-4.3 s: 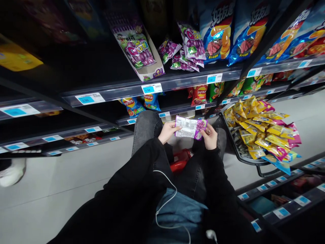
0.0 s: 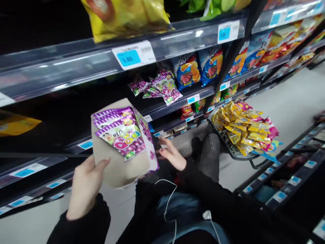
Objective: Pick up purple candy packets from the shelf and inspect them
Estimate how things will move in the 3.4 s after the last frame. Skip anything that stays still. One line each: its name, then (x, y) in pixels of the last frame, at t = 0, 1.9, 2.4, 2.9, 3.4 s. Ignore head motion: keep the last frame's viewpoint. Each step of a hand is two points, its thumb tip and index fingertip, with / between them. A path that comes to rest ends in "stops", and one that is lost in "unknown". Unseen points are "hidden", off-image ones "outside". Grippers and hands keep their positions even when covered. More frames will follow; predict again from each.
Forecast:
right hand: (159, 147)/(161, 136) (207, 132)/(205, 131) (206, 134)/(202, 132) stops

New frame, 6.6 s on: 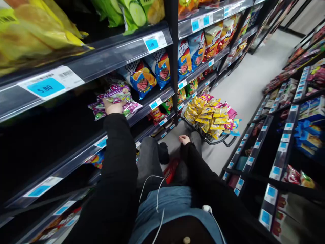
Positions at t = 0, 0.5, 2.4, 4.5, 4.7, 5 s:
bunch of purple candy packets: (123, 103) (136, 121) (179, 140) (204, 100) stops
left hand: (128, 100)/(108, 99) (128, 118)/(121, 110) (165, 125)/(174, 129) (145, 126)/(145, 131) (118, 100)/(112, 99) (137, 100)/(114, 90)

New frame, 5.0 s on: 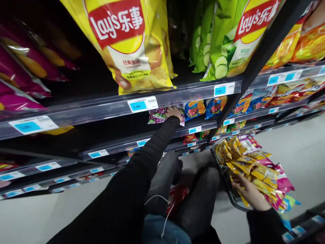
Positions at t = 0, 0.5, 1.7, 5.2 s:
small stack of purple candy packets: (173, 113) (166, 118) (201, 173) (246, 141)
left hand: (184, 120)/(172, 107) (164, 119)/(165, 118) (193, 196)/(191, 183) (168, 113)/(162, 111)
right hand: (231, 182)/(230, 175) (200, 197)/(200, 188) (215, 168)/(209, 161) (246, 143)/(252, 143)

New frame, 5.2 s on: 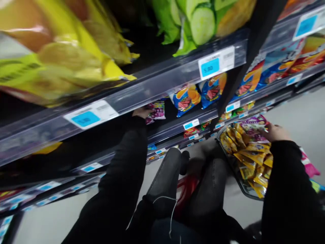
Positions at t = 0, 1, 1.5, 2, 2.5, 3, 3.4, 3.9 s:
small stack of purple candy packets: (255, 127) (263, 128) (254, 126) (257, 123) (257, 123) (257, 123) (257, 123) hidden
purple grape candy packet: (155, 110) hidden hidden (139, 116) (259, 146) (259, 138) (259, 134) hidden
right hand: (255, 129)/(263, 128) (273, 132)/(275, 127) (265, 135)/(265, 129) (233, 132)/(234, 125) (253, 154)/(256, 143) unknown

